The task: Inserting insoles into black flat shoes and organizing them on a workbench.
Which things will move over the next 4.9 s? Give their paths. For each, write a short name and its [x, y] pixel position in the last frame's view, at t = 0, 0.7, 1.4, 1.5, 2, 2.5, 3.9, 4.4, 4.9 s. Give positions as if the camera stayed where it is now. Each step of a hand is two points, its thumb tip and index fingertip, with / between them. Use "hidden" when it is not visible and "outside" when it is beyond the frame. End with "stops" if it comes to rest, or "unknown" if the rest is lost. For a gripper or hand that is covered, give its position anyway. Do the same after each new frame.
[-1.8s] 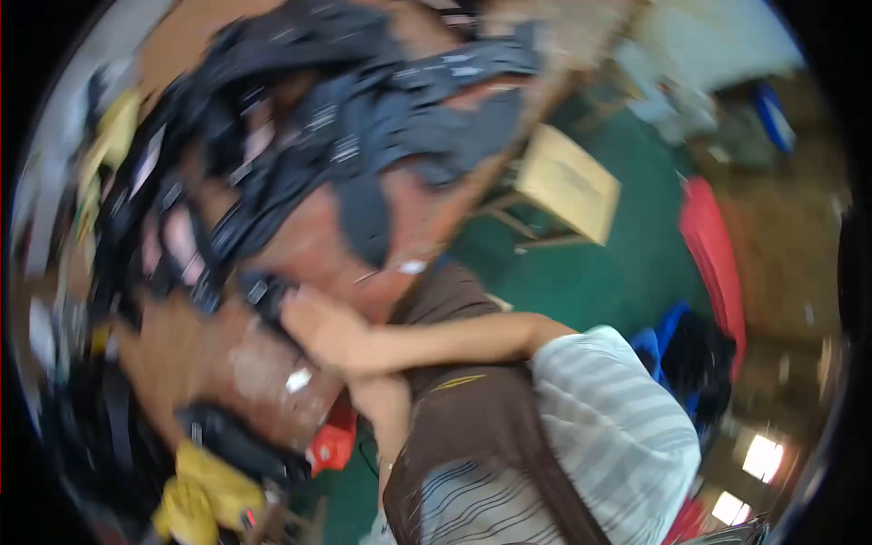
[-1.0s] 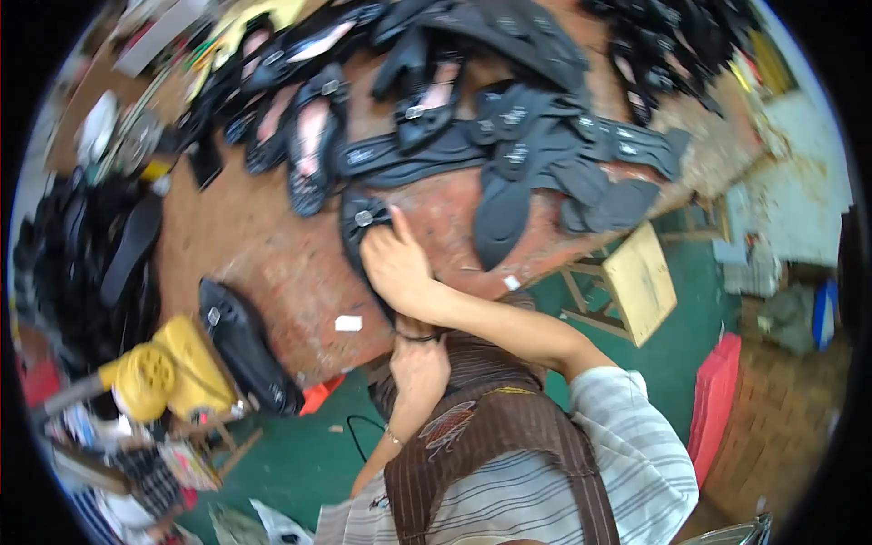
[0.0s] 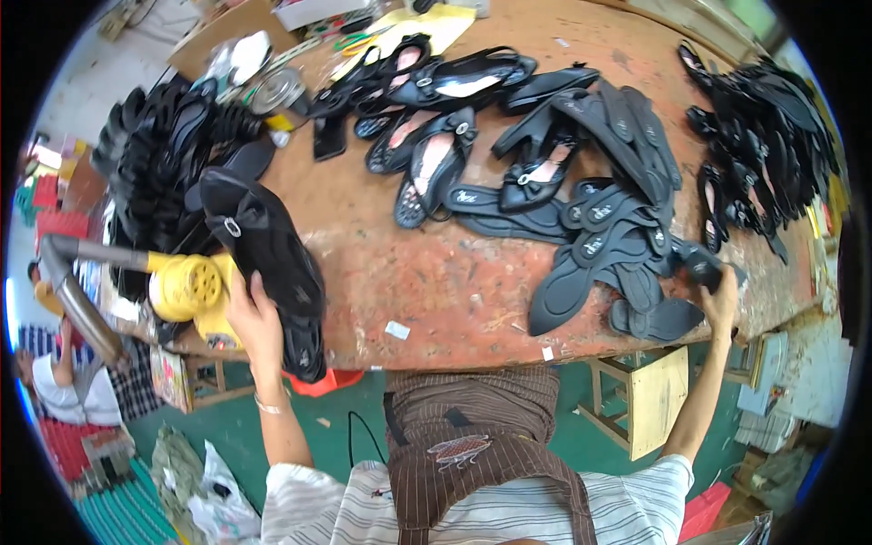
black flat shoe with bow: [266, 252] [289, 292] stops
black flat shoe with bow: [436, 166] [436, 166] [436, 166] [436, 166] [436, 166] [417, 295] [424, 335] [421, 310] [443, 285]
black insole: [275, 266] [291, 308] stops
black insole: hidden [678, 238] [638, 215] [613, 216] [708, 289] [560, 298] [441, 321] [418, 305] [452, 334]
black insole: hidden [656, 236] [606, 229] [571, 253] [560, 258] [552, 269] stops
black insole: hidden [671, 205] [602, 153] [565, 160] [552, 167] [546, 192] stops
left hand: [266, 280]/[264, 285] [363, 260]/[352, 235] [356, 300]/[350, 279] [402, 302]/[382, 260] [548, 252]/[535, 220] [406, 335]/[412, 321] [366, 327]/[365, 330] [377, 341]/[378, 351] [479, 397]/[469, 366]
right hand: [708, 287]/[723, 269] [701, 208]/[714, 215] [651, 169]/[641, 150] [624, 183]/[605, 156] [742, 243]/[728, 224] [567, 297]/[559, 274] [400, 354]/[382, 348] [418, 292]/[418, 262] [447, 350]/[443, 340]

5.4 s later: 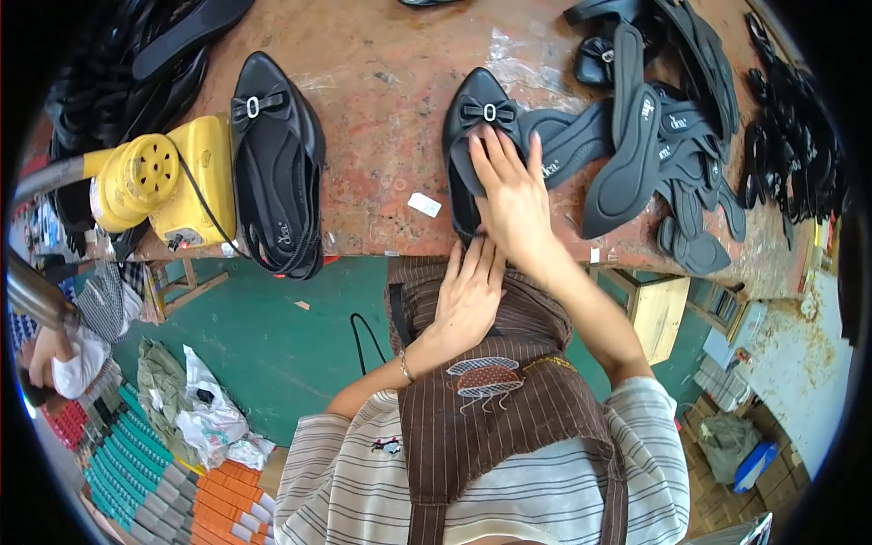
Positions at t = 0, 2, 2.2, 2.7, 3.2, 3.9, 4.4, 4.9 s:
black flat shoe with bow: [477, 153] [222, 107] [268, 141] stops
black flat shoe with bow: outside outside outside outside outside outside [491, 184] [473, 194]
black insole: [474, 174] [239, 136] [273, 165] [263, 166] stops
black insole: [625, 166] [638, 177] [646, 171] [593, 191] [627, 234] [576, 243] [661, 220] [508, 201]
black insole: [627, 79] [632, 101] [632, 106] [585, 102] [588, 157] [613, 92] [649, 88] [649, 88]
left hand: [498, 289]/[499, 240] [217, 163]/[211, 168] [237, 198]/[222, 186] [549, 204]/[535, 175] [566, 142]/[558, 126] [516, 21]/[500, 12] [543, 233]/[524, 178] [400, 179]/[389, 154]
right hand: [494, 181]/[475, 137] [628, 168]/[672, 145] [630, 177]/[673, 155] [566, 207]/[617, 158] [629, 248]/[618, 210] [592, 203]/[542, 196] [694, 194]/[659, 159] [450, 205]/[443, 180]

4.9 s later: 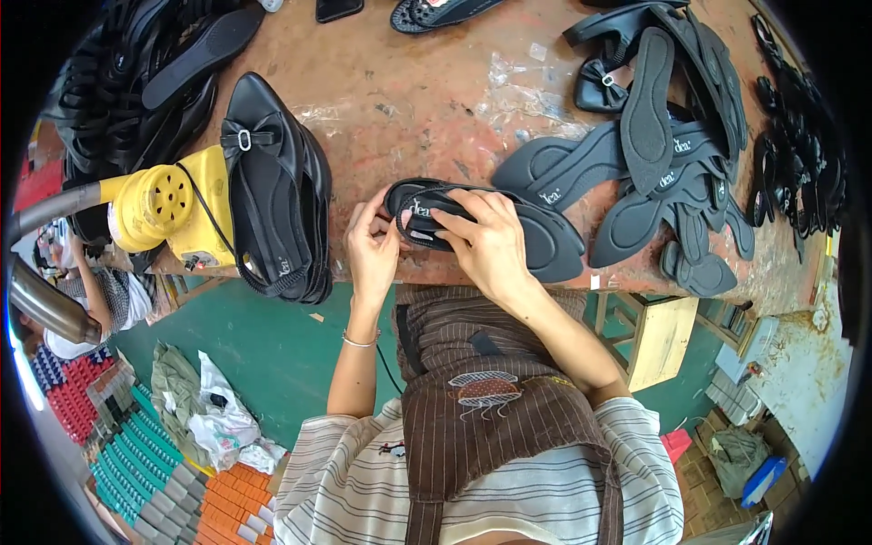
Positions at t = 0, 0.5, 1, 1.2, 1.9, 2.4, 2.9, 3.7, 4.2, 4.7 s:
black flat shoe with bow: [470, 225] [475, 224] [455, 211] [433, 195] [426, 177] [428, 175] [435, 177] [432, 180] [241, 119] [242, 178]
black insole: [504, 232] [505, 225] [457, 202] [435, 184] [437, 196] [433, 188] [442, 199] [435, 192] [257, 140] [249, 198]
black insole: [649, 112] [649, 112] [649, 112] [649, 112] [649, 112] [649, 112] [649, 112] [649, 112] [643, 126] [445, 206]
left hand: [402, 209]/[392, 185] [407, 187]/[402, 187] [381, 225]/[380, 234] [422, 275]/[416, 288] [483, 291]/[470, 250] [472, 290]/[469, 263] [468, 283]/[471, 259] [429, 263]/[420, 261] [242, 181]/[232, 201] [253, 240]/[235, 215]
right hand: [449, 235]/[442, 211] [447, 229]/[431, 205] [472, 228]/[463, 200] [464, 147]/[503, 91] [431, 184]/[416, 159] [441, 199]/[435, 153] [427, 173]/[425, 147] [518, 155]/[508, 141] [641, 121]/[639, 116] [445, 206]/[438, 192]

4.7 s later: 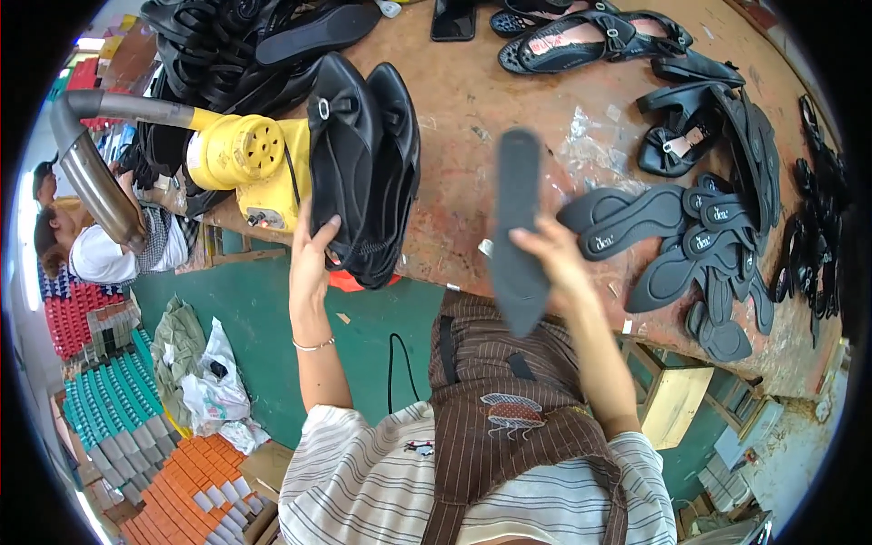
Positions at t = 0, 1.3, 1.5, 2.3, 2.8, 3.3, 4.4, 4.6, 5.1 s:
black flat shoe with bow: [343, 157] [304, 150] stops
black flat shoe with bow: [565, 44] [582, 40] [580, 38] [514, 246] [519, 247] [541, 246] [550, 212] stops
black insole: [343, 177] [306, 167] stops
black insole: [518, 232] [618, 266] [609, 288] [540, 253] [542, 251] [561, 246] [552, 263] [540, 260] [542, 234]
left hand: [334, 216]/[321, 189] [546, 87]/[549, 67] [541, 82]/[545, 75] [454, 238]/[446, 213] [469, 233]/[456, 213] [478, 216]/[473, 217] [544, 330]/[537, 305] [531, 319]/[535, 290] [527, 322]/[534, 300]
right hand: [517, 232]/[511, 219] [634, 246]/[611, 229] [652, 267]/[599, 235] [497, 256]/[489, 234] [501, 250]/[492, 229] [503, 253]/[481, 240] [548, 280]/[543, 245] [539, 277]/[534, 234] [549, 232]/[562, 196]

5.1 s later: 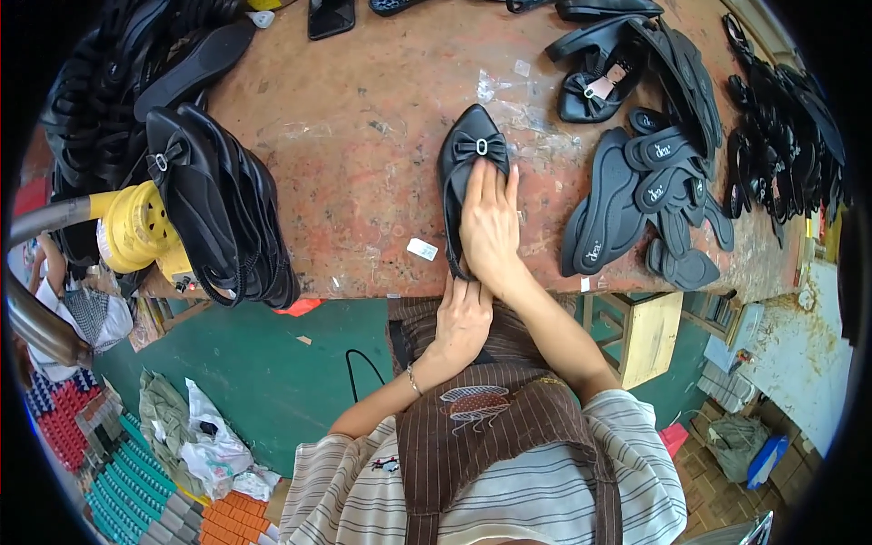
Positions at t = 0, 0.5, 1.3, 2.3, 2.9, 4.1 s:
black flat shoe with bow: [471, 184] [470, 187] [472, 177] [494, 180] stops
black insole: [471, 207] [470, 210] [472, 201] [498, 193] stops
left hand: [479, 302]/[480, 278] [478, 295]/[482, 271] [483, 285]/[483, 253] [389, 407]/[373, 393] [357, 396]/[361, 384] [413, 425]/[419, 427]
right hand: [477, 205]/[483, 165] [467, 198]/[477, 164] [467, 165]/[467, 154] [556, 219]/[533, 200] [619, 334]/[614, 325] [552, 382]/[548, 374]

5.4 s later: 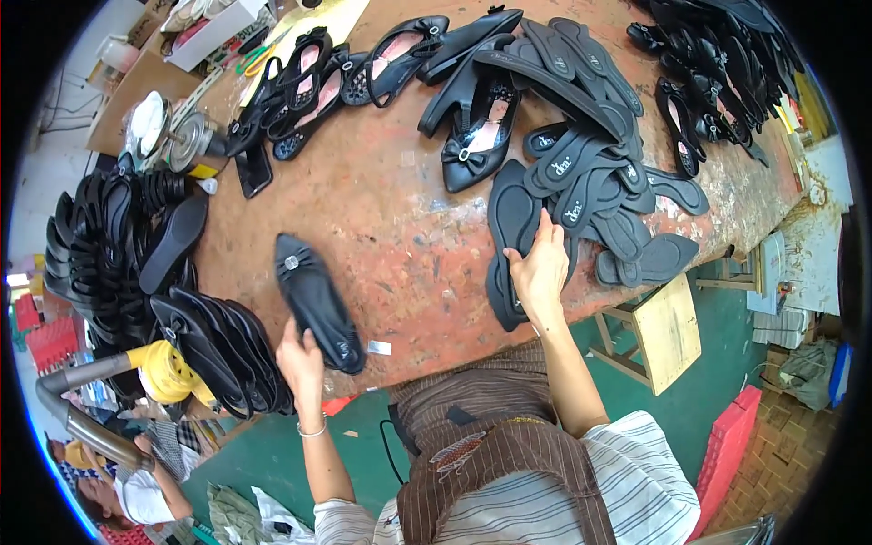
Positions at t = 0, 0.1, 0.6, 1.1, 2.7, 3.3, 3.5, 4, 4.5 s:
black flat shoe with bow: [317, 302] [309, 304] [299, 301] stops
black flat shoe with bow: [481, 136] [481, 136] [485, 123] [440, 307] [443, 319] [408, 290] [392, 289] [407, 265] [416, 259]
black insole: [324, 315] [317, 314] [306, 309] stops
black insole: [545, 245] [548, 244] [610, 225] [584, 284] [459, 300] [404, 285] [402, 313] [418, 289] [425, 275]
left hand: [307, 330]/[296, 309] [299, 316]/[281, 292] [493, 159]/[491, 139] [487, 330]/[469, 255] [387, 332]/[387, 337] [429, 359]/[422, 371] [466, 373]/[451, 367] [462, 354]/[447, 324] [477, 340]/[466, 317]
right hand: [513, 249]/[549, 211] [514, 250]/[541, 215] [609, 249]/[627, 208] [597, 276]/[582, 275] [439, 359]/[412, 348] [406, 246]/[427, 176] [408, 297]/[393, 281] [417, 268]/[393, 252] [423, 246]/[413, 220]

